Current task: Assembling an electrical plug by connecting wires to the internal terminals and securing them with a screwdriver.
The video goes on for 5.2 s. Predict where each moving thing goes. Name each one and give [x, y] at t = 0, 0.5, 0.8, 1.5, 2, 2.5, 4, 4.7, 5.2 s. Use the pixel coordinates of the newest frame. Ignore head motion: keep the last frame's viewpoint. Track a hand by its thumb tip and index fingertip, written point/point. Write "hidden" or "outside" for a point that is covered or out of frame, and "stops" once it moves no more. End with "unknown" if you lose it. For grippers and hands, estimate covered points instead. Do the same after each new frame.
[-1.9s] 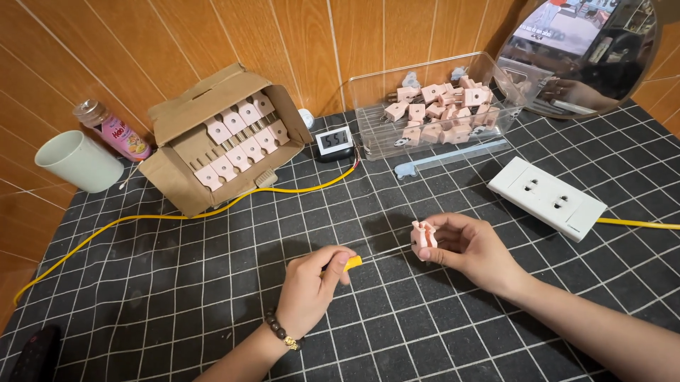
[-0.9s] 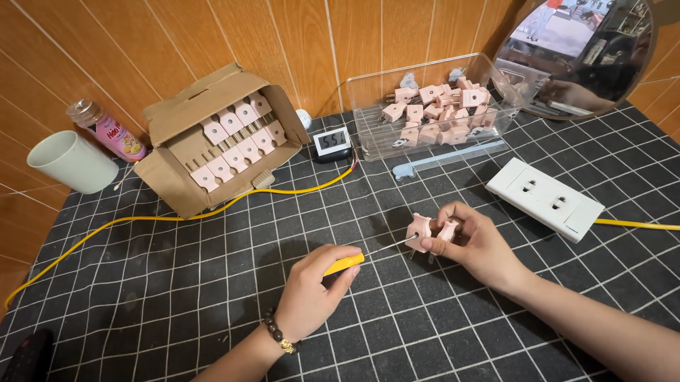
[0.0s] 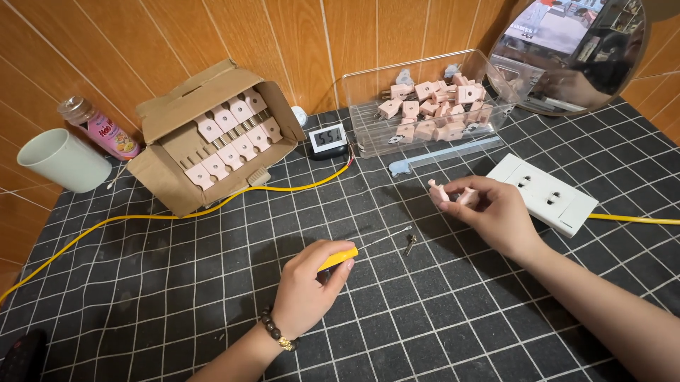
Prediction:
yellow and blue screwdriver: [350, 254] [351, 257] [352, 256] [366, 273] [366, 271] [366, 272] [369, 277] stops
pink plug shell half: [438, 194] [422, 215] [424, 215] [426, 213] [434, 212] [434, 212] [434, 212] [431, 205] [435, 196]
pink plug shell half: [466, 197] [462, 202] [460, 205] [453, 212] [456, 184] [459, 187] [425, 195] [434, 187] [442, 181]
left hand: [350, 262]/[354, 249] [352, 265]/[356, 251] [352, 265]/[356, 251] [368, 281]/[370, 267] [366, 281]/[367, 265] [366, 281]/[369, 266] [369, 284]/[372, 272] stops
right hand: [442, 205]/[442, 195] [446, 219]/[425, 214] [445, 222]/[426, 211] [434, 215]/[425, 202] [455, 198]/[459, 177] [470, 188]/[464, 176] [444, 217]/[430, 204] [443, 215]/[436, 203] [444, 208]/[437, 194]

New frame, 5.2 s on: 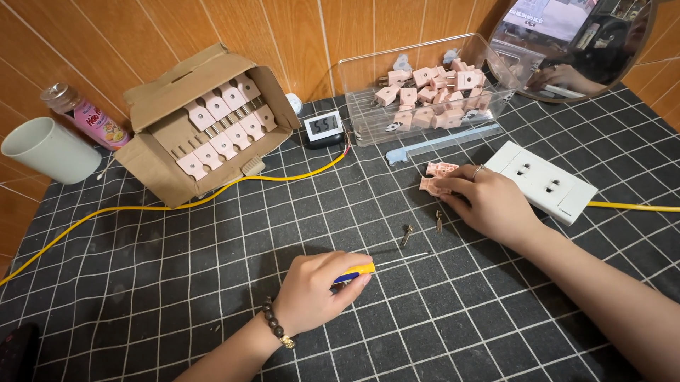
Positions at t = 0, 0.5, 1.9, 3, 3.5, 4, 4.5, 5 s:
yellow and blue screwdriver: [368, 268] [368, 269] [353, 250] [354, 253] [356, 251] stops
metal plug pin: [439, 221] [439, 221] hidden hidden [426, 218] stops
left hand: [367, 276]/[370, 264] [367, 276]/[370, 264] [352, 256]/[354, 243] [354, 259]/[356, 247] [355, 256]/[359, 245] [354, 255]/[358, 248] [358, 261]/[359, 240] [354, 257]/[362, 241]
right hand: [442, 197]/[436, 184] [443, 197]/[440, 170] [417, 249]/[407, 234] [426, 235]/[419, 227] [431, 217]/[423, 214] [427, 226]/[419, 224] [428, 232]/[424, 227] [427, 229]/[425, 225]

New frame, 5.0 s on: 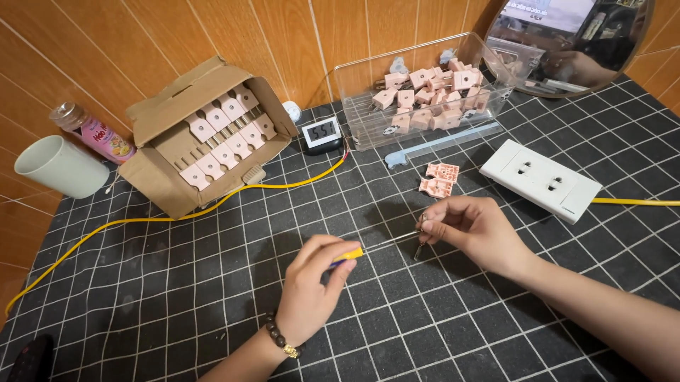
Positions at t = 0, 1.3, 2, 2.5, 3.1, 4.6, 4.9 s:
metal plug pin: [419, 250] [419, 250] [419, 250] [419, 250] hidden [422, 223] [421, 221]

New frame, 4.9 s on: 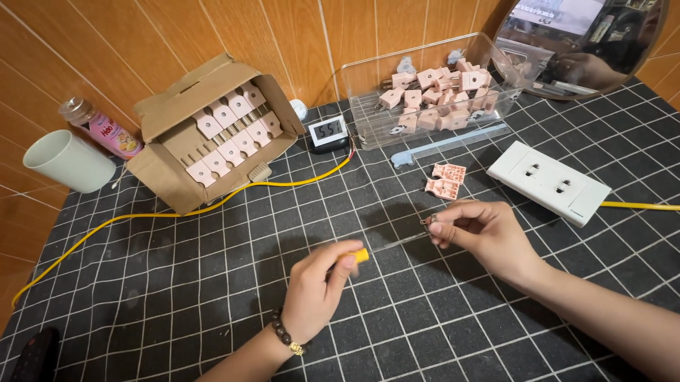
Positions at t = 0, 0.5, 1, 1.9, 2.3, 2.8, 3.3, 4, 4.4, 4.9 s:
yellow and blue screwdriver: [361, 256] [362, 259] [361, 255] [375, 270] stops
metal plug pin: [427, 222] [428, 223] [427, 221] [431, 216] [434, 218] [426, 231] [423, 239] [426, 244] stops
yellow electrical cable: [194, 212] [194, 212] [194, 212] [194, 212] [210, 229] [220, 255] [233, 253] [237, 262] stops
left hand: [350, 260]/[360, 244] [355, 265]/[359, 242] [358, 263]/[364, 244] [346, 213]/[350, 209] [331, 194]/[338, 183] [368, 257]/[380, 244] [364, 261]/[382, 251] [371, 274]/[389, 268] stops
right hand: [433, 232]/[428, 228] [434, 233]/[430, 229] [433, 228]/[428, 226] [435, 211]/[431, 205] [431, 215]/[429, 208] [432, 224]/[422, 222] [429, 236]/[419, 230] [433, 240]/[421, 236] [437, 236]/[420, 235] [435, 240]/[427, 236]

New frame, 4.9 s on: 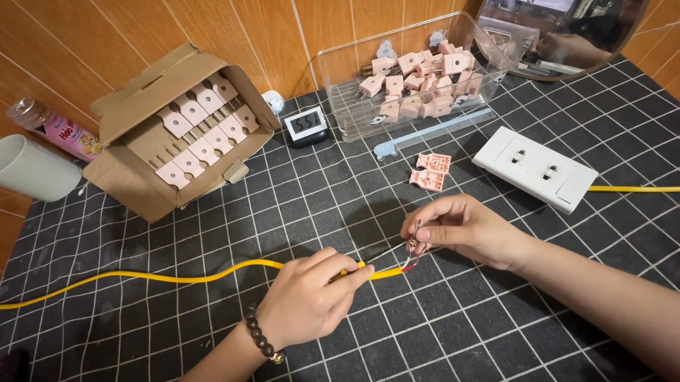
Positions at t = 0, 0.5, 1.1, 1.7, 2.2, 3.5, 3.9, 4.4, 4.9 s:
yellow and blue screwdriver: [361, 265] [357, 267] [320, 225] [334, 258] [336, 262] [356, 269] [354, 273] [339, 245] [357, 291]
metal plug pin: [413, 241] [417, 250] [414, 239] [411, 236] [410, 238] [412, 238] [413, 238] [415, 230] [406, 227]
yellow electrical cable: [202, 279] [201, 302] [194, 299] [192, 293] [195, 291] stops
left hand: [352, 280]/[371, 270] [348, 271]/[358, 256] [305, 231]/[321, 219] [328, 258]/[334, 254] [331, 263]/[336, 258] [362, 283]/[359, 274] [358, 280]/[366, 270] [311, 257]/[338, 238] [365, 279]/[361, 278]
right hand: [419, 238]/[410, 234] [423, 246]/[413, 243] [417, 235]/[409, 232] [413, 232]/[407, 231] [415, 233]/[409, 231] [412, 232]/[409, 231] [412, 233]/[408, 235] [417, 225]/[411, 224] [424, 218]/[408, 211]

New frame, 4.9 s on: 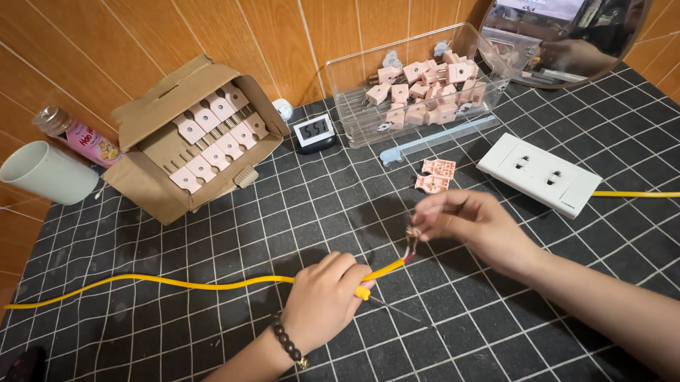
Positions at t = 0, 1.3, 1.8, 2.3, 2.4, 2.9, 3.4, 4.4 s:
yellow and blue screwdriver: [363, 294] [366, 302] [365, 301] [361, 293] [359, 290] [357, 291] [343, 257] [343, 260]
metal plug pin: [411, 231] [409, 229] [407, 228] [402, 223] stops
metal plug pin: hidden [420, 217] [417, 227] stops
left hand: [371, 281]/[367, 280] [374, 287]/[372, 283] [375, 286]/[371, 282] [369, 280]/[367, 278] [368, 277]/[368, 274] [374, 281]/[367, 268] [337, 258]/[342, 252] [333, 251]/[340, 269]
right hand: [428, 222]/[414, 215] [424, 221]/[417, 220] [421, 232]/[414, 229] [424, 225]/[414, 230] [424, 225]/[413, 231] [424, 237]/[409, 230] stops

